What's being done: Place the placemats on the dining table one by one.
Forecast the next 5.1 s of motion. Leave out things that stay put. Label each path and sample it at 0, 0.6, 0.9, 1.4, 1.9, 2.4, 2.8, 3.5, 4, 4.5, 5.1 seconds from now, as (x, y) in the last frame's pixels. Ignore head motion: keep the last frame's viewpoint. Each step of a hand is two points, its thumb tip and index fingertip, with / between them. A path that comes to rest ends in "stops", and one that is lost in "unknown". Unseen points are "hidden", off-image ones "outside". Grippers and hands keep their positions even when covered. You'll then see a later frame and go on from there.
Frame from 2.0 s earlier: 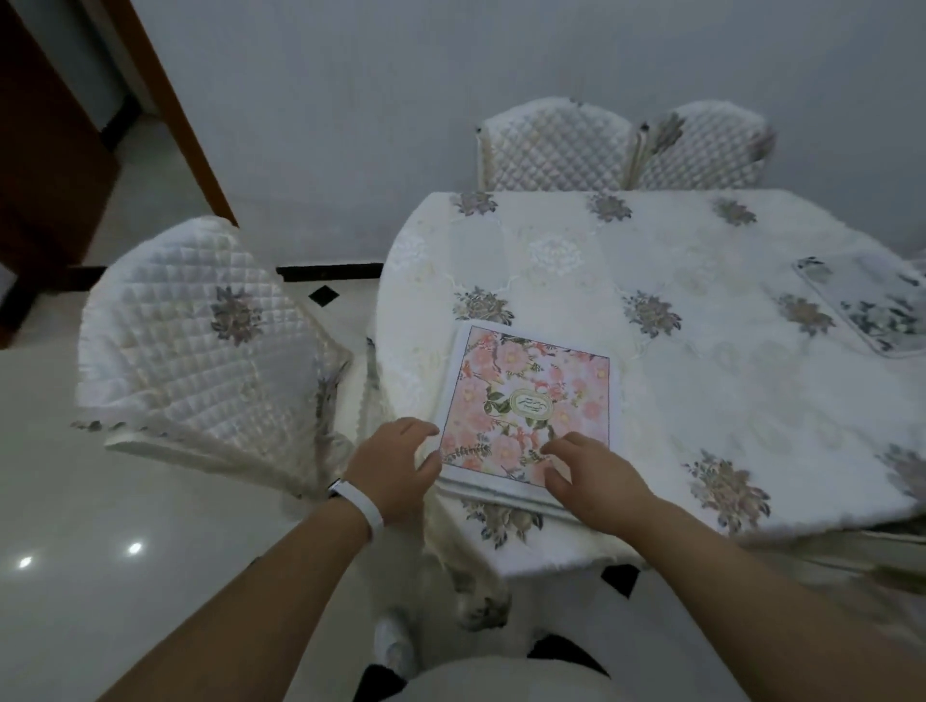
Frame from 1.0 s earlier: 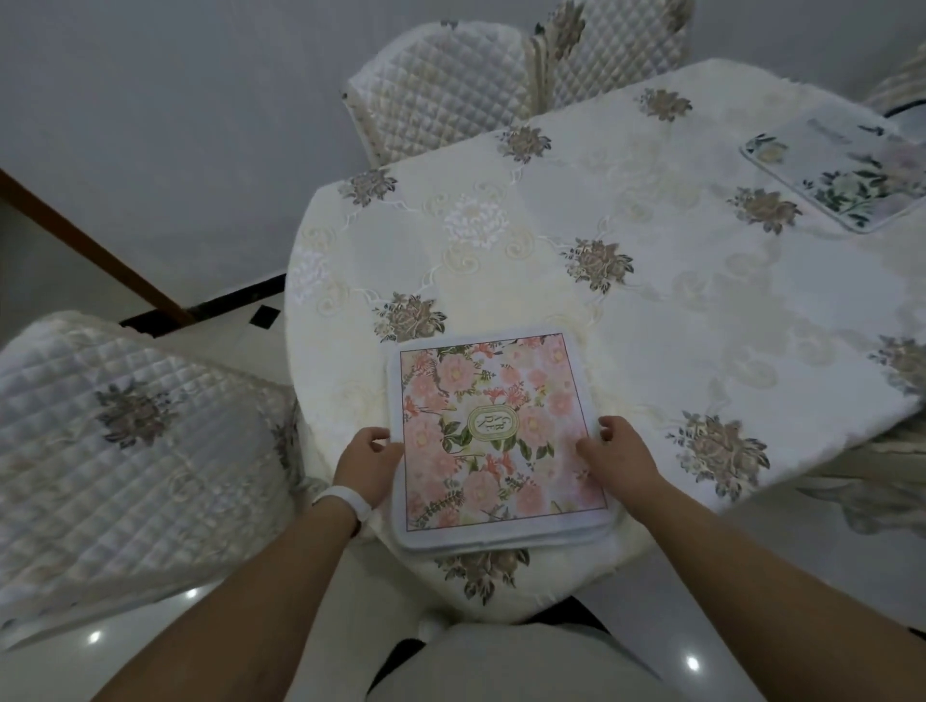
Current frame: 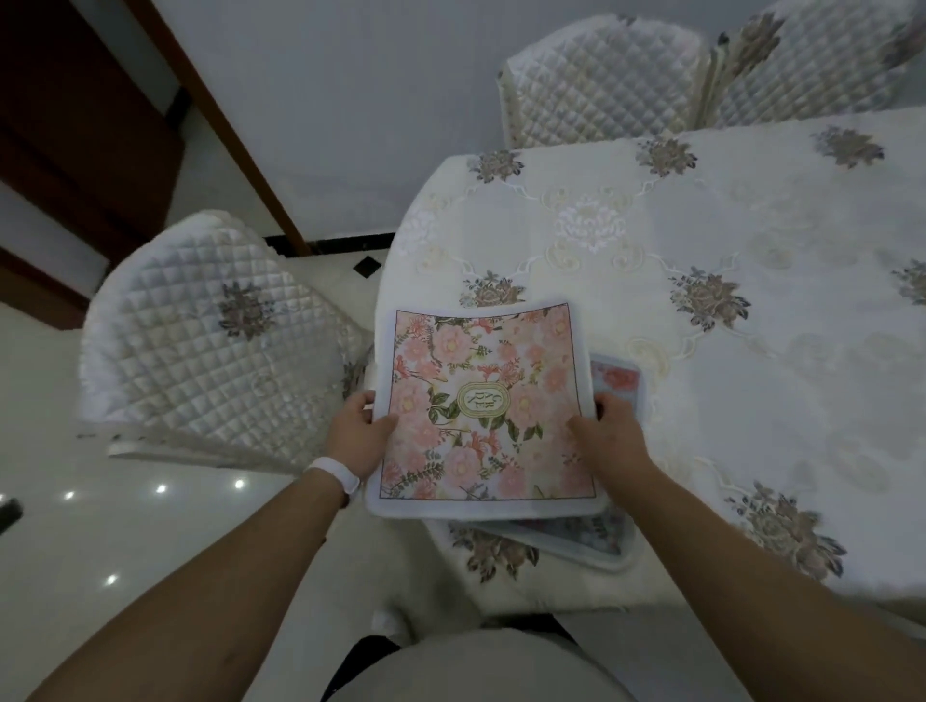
pink floral placemat: (483, 401) (179, 430) outside outside outside (8, 232) (35, 164) (143, 111) (256, 48) (352, 26) outside
left hand: (394, 412)/(390, 405) (69, 485)/(64, 471) outside outside outside outside outside (106, 107)/(111, 101) (218, 35)/(224, 31) (324, 12)/(332, 10) outside
right hand: (574, 416)/(570, 404) (272, 425)/(273, 409) (76, 443)/(76, 424) outside (2, 296)/(5, 288) (67, 224)/(68, 216) (70, 168)/(80, 160) (158, 122)/(163, 117) (272, 66)/(282, 63) (359, 44)/(368, 42) (439, 2)/(448, 3)

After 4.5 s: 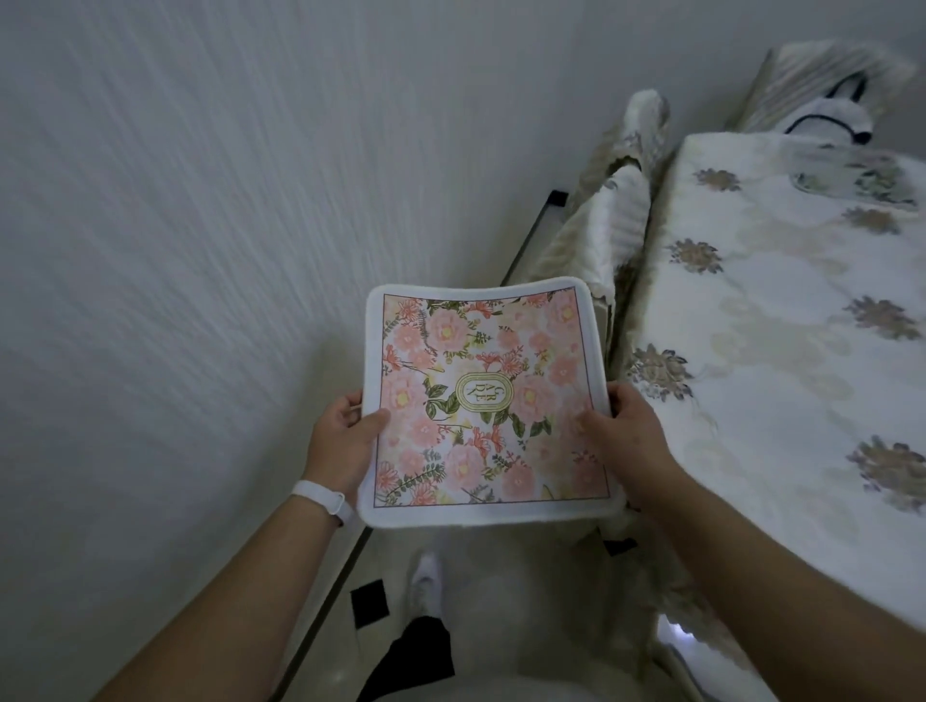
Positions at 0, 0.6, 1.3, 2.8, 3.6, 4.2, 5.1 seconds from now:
pink floral placemat: (485, 395) (547, 248) (636, 169) (749, 287) (747, 302) stops
left hand: (385, 416)/(380, 402) (471, 228)/(473, 224) (572, 147)/(574, 144) (747, 248)/(755, 252) (736, 290)/(764, 306) (810, 312)/(840, 323) (717, 267)/(751, 264)
right hand: (583, 406)/(588, 393) (627, 284)/(634, 278) (694, 211)/(699, 203) (734, 325)/(737, 329) (737, 299)/(769, 315) (815, 315)/(847, 332) (711, 310)/(748, 329)

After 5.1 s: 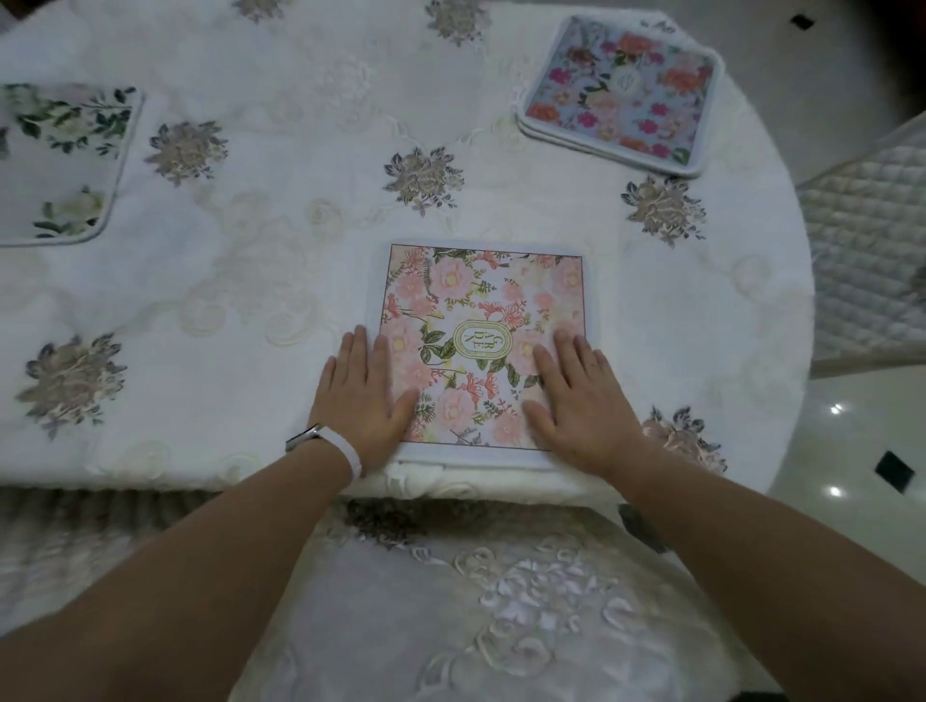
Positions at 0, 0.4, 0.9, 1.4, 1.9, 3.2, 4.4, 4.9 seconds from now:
left hand: (412, 387)/(378, 333) (472, 396)/(467, 347) (459, 270)/(446, 227) (432, 314)/(406, 267) (416, 404)/(393, 354) outside outside outside
right hand: (530, 395)/(543, 341) (473, 413)/(475, 366) (489, 273)/(499, 235) (531, 300)/(557, 260) (574, 405)/(584, 382) outside outside outside

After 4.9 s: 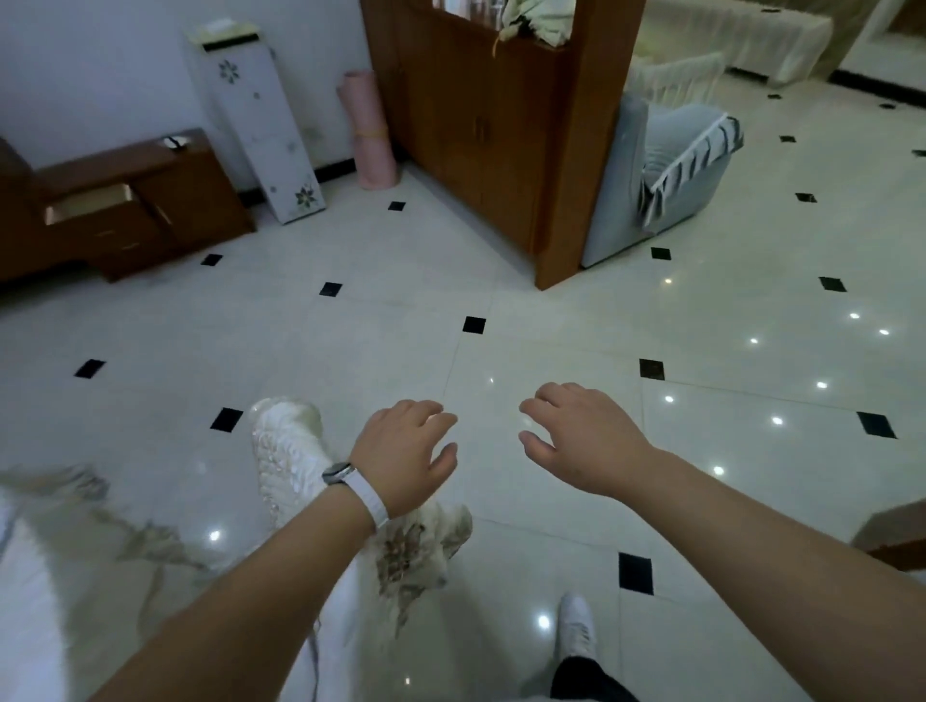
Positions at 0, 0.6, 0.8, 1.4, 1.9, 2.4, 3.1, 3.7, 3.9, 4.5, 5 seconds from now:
left hand: (448, 446)/(445, 428) (456, 325)/(438, 319) (410, 304)/(398, 303) (255, 230)/(246, 233) (156, 238)/(142, 249) (61, 279)/(48, 298) outside outside outside outside outside
right hand: (526, 431)/(530, 416) (510, 302)/(507, 297) (468, 274)/(472, 280) (301, 190)/(307, 202) (194, 193)/(189, 197) (83, 220)/(84, 236) outside outside outside outside outside

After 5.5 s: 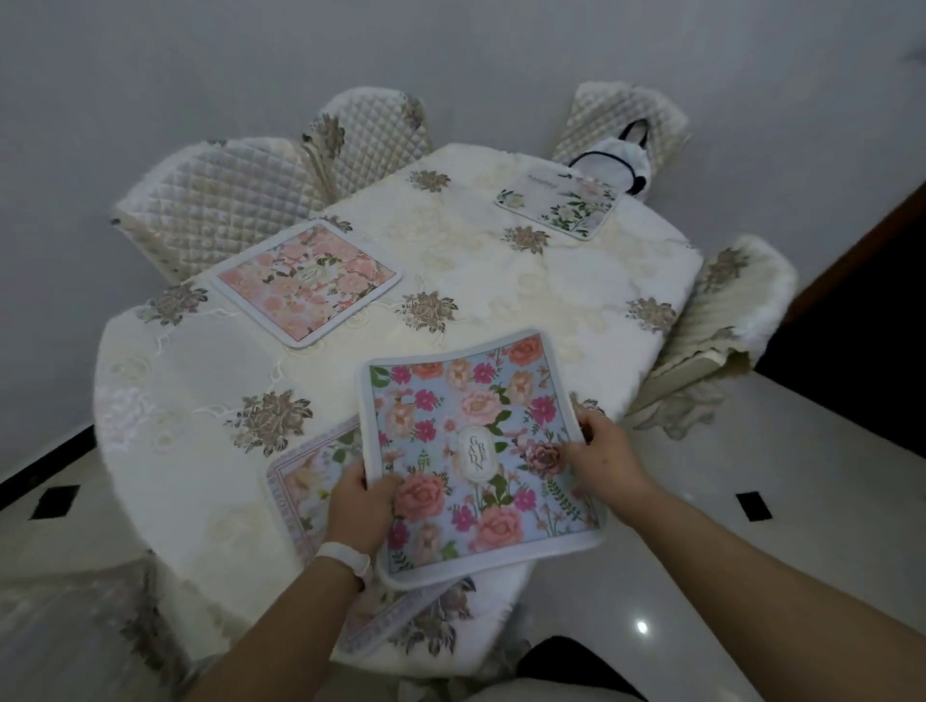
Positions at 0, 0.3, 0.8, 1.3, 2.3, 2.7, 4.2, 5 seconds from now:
blue placemat with pink and orange roses: (476, 454) (543, 453) (723, 413) (864, 367) (698, 237) (637, 253) (613, 295) (613, 295)
left hand: (397, 474)/(395, 460) (464, 455)/(464, 449) (656, 405)/(656, 405) (795, 353)/(790, 352) (645, 247)/(646, 247) (598, 272)/(596, 271) (577, 275)/(548, 270) (569, 292)/(533, 284)
right hand: (557, 442)/(557, 427) (632, 450)/(634, 442) (816, 420)/(814, 412) outside (764, 216)/(762, 213) (682, 224)/(681, 224) (579, 281)/(556, 271) (587, 269)/(570, 252)

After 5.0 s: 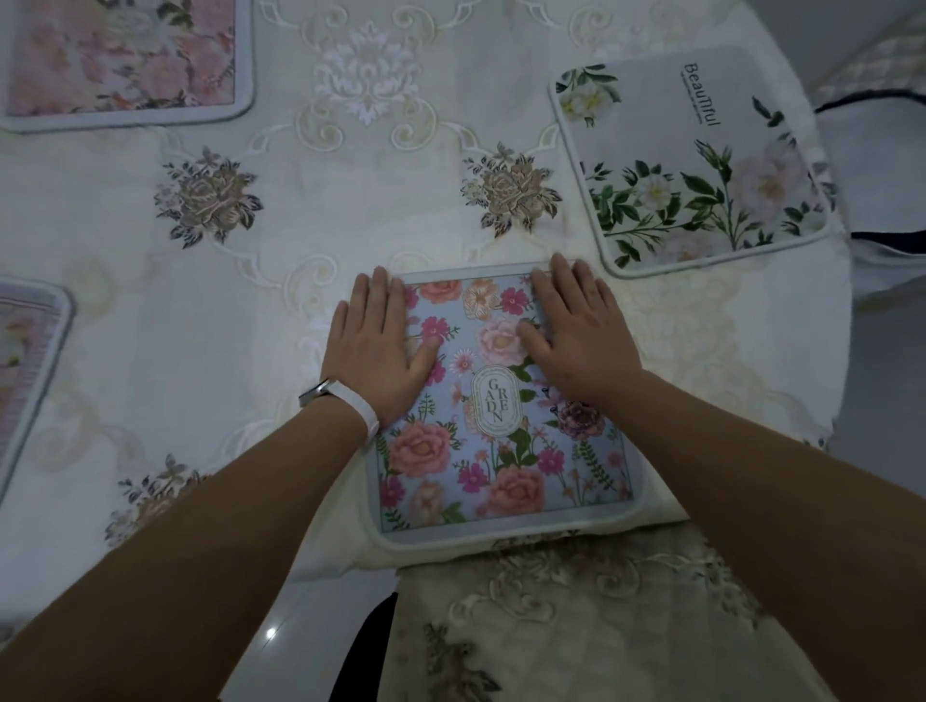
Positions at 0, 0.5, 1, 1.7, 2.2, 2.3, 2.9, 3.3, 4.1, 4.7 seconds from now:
left hand: (432, 335)/(391, 276) (476, 488)/(449, 411) (493, 473)/(470, 392) (386, 480)/(370, 413) (306, 526)/(297, 475) (293, 547)/(285, 493) outside outside outside outside
right hand: (525, 322)/(543, 267) (533, 458)/(545, 394) (485, 440)/(490, 378) (601, 430)/(620, 380) (499, 461)/(512, 410) (471, 477)/(483, 415) (253, 667)/(266, 540) outside outside outside

